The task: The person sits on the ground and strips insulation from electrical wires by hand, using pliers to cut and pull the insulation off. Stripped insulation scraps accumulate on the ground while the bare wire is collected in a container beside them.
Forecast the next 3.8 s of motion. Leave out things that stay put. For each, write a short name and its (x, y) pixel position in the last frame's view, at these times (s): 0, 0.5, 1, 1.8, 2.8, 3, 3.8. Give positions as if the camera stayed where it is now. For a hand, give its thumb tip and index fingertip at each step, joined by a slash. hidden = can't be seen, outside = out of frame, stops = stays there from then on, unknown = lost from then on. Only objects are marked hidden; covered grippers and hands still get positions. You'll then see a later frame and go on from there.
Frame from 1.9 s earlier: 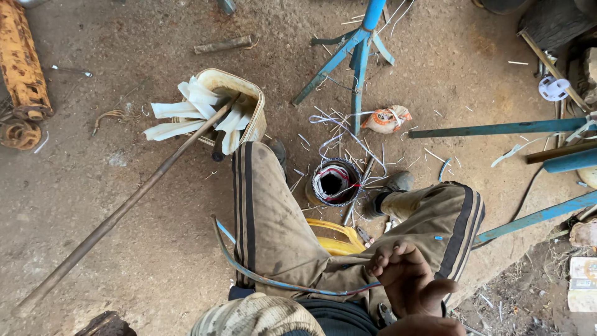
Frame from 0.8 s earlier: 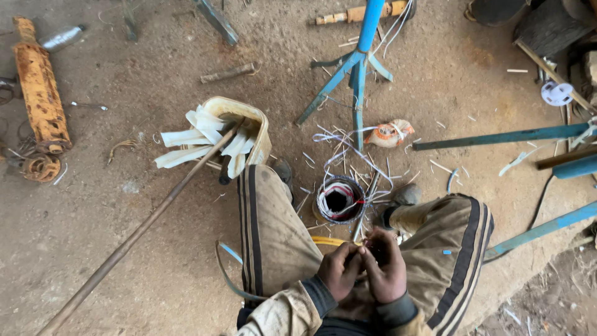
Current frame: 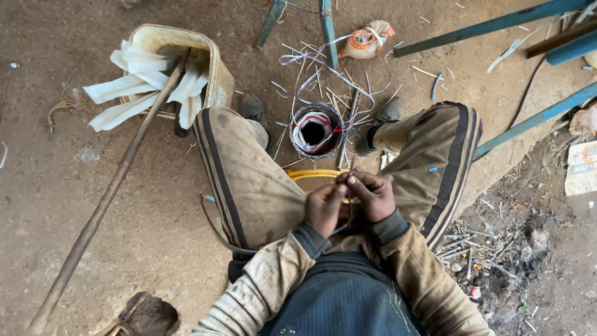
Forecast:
grey cable with blue and brown wires: (254, 252) (333, 240) (330, 256) (328, 294) (326, 303) (326, 306) (338, 305)
left hand: (340, 185)/(345, 187) (352, 169)/(355, 165) (356, 198)/(359, 199) (352, 242)/(349, 240) (333, 229)/(337, 232) (349, 247)/(350, 236) (361, 241)/(359, 242)
right hand: (352, 180)/(343, 178) (359, 190)/(358, 198) (360, 206)/(356, 206) (352, 237)/(350, 236) (354, 249)/(356, 252) (356, 249)/(357, 252) (363, 249)/(363, 251)

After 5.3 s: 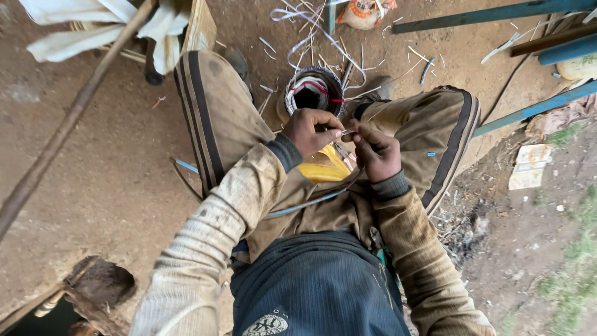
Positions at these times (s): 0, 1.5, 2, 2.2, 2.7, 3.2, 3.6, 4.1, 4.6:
grey cable with blue and brown wires: (285, 212) (264, 213) (266, 215) (264, 215) (266, 214) (271, 212) (271, 220) (267, 227) (271, 227)
left hand: (338, 133)/(340, 129) (328, 136)/(330, 128) (327, 131)/(327, 128) (324, 129)/(324, 128) (326, 131)/(323, 129) (322, 138)/(323, 128) (326, 145)/(334, 139) (341, 154)/(336, 149) (336, 157)/(335, 147)
right hand: (357, 138)/(353, 124) (341, 130)/(337, 137) (345, 131)/(338, 136) (348, 131)/(335, 132) (339, 130)/(338, 141) (340, 131)/(339, 140) (347, 137)/(345, 145) (351, 145)/(352, 154) (350, 147)/(352, 157)

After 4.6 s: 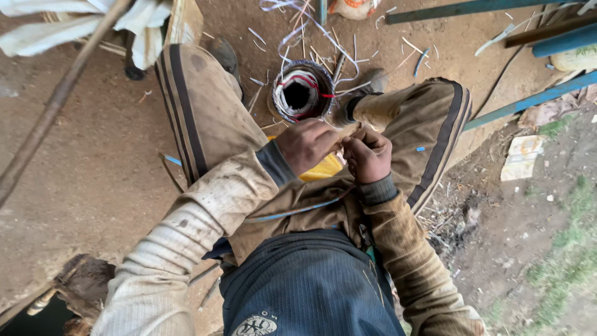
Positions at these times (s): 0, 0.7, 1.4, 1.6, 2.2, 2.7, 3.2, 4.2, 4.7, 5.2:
grey cable with blue and brown wires: (273, 217) (268, 220) (248, 209) (249, 217) (265, 225) (248, 227) (245, 228) (241, 237) (231, 237) (237, 235)
left hand: (336, 148)/(335, 137) (333, 154)/(333, 124) (327, 121)/(329, 121) (330, 136)/(332, 132) (334, 155)/(335, 150) (325, 155)/(326, 154) (324, 154)/(324, 147) (313, 169)/(314, 172) (305, 163)/(307, 167) (311, 153)/(309, 150)
right hand: (349, 137)/(352, 147) (341, 143)/(346, 152) (336, 123)/(336, 125) (342, 133)/(341, 137) (346, 135)/(349, 149) (330, 149)/(334, 156) (331, 147)/(334, 154) (319, 163)/(319, 166) (315, 159)/(317, 160) (319, 148)/(325, 159)

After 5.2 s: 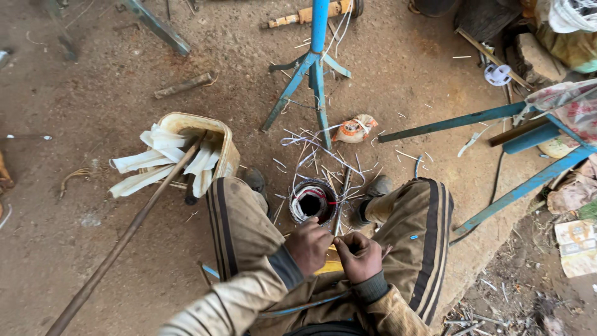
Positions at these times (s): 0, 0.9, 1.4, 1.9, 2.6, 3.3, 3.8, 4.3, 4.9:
grey cable with blue and brown wires: (282, 312) (266, 312) (274, 328) (257, 325) (252, 325) (251, 329) (247, 331) (245, 334) (237, 319)
left hand: (330, 243)/(328, 241) (323, 248)/(324, 241) (320, 260)/(313, 260) (315, 246)/(308, 243) (308, 248)/(306, 248) (307, 246)/(306, 244) (303, 248)/(301, 247) (302, 253)/(297, 249) (288, 249)/(285, 249)
right hand: (336, 240)/(342, 248) (332, 247)/(336, 250) (330, 250)/(333, 257) (322, 247)/(329, 242) (320, 252)/(315, 246) (318, 253)/(316, 242) (315, 254)/(317, 247) (325, 255)/(316, 248) (306, 265)/(304, 257)

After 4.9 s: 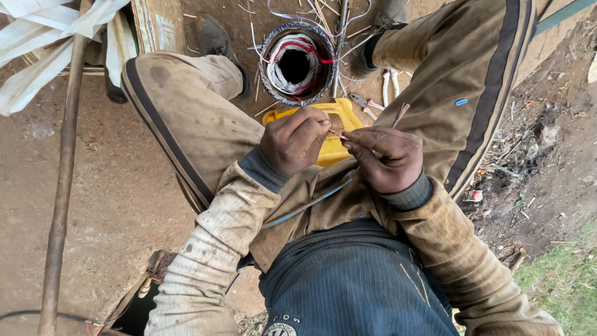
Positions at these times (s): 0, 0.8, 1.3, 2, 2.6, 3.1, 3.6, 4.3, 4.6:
grey cable with blue and brown wires: (279, 220) (260, 231) (256, 238) (266, 235) (262, 230) (265, 231) (260, 233) stops
left hand: (323, 126)/(322, 128) (316, 135)/(312, 131) (317, 137)/(315, 134) (326, 138)/(313, 140) (313, 129)/(311, 128) (314, 129)/(307, 131) (314, 128)/(313, 125) (320, 129)/(313, 128) (317, 131)/(310, 130)
right hand: (352, 144)/(349, 135) (341, 126)/(342, 138) (329, 138)/(328, 125) (337, 136)/(339, 142) (331, 135)/(329, 124) (343, 124)/(338, 122) (333, 128)/(329, 121) (337, 138)/(335, 126) (329, 137)/(328, 126)

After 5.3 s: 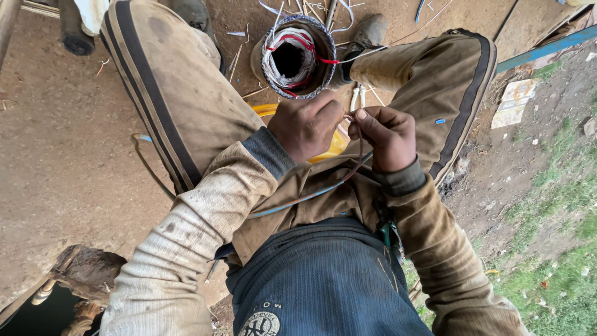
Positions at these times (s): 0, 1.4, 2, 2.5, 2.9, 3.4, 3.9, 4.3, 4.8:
left hand: (337, 117)/(334, 115) (339, 116)/(335, 117) (334, 116)/(329, 116) (336, 113)/(331, 113) (338, 117)/(331, 117) (329, 119)/(323, 116) (327, 118)/(324, 116) (326, 121)/(324, 117) (331, 121)/(320, 120)
right hand: (360, 114)/(351, 117) (358, 129)/(361, 115) (359, 107)/(350, 120) (352, 115)/(359, 105) (357, 119)/(349, 130) (347, 125)/(353, 115) (349, 123)/(353, 105) (343, 122)/(348, 117) (345, 125)/(351, 115)

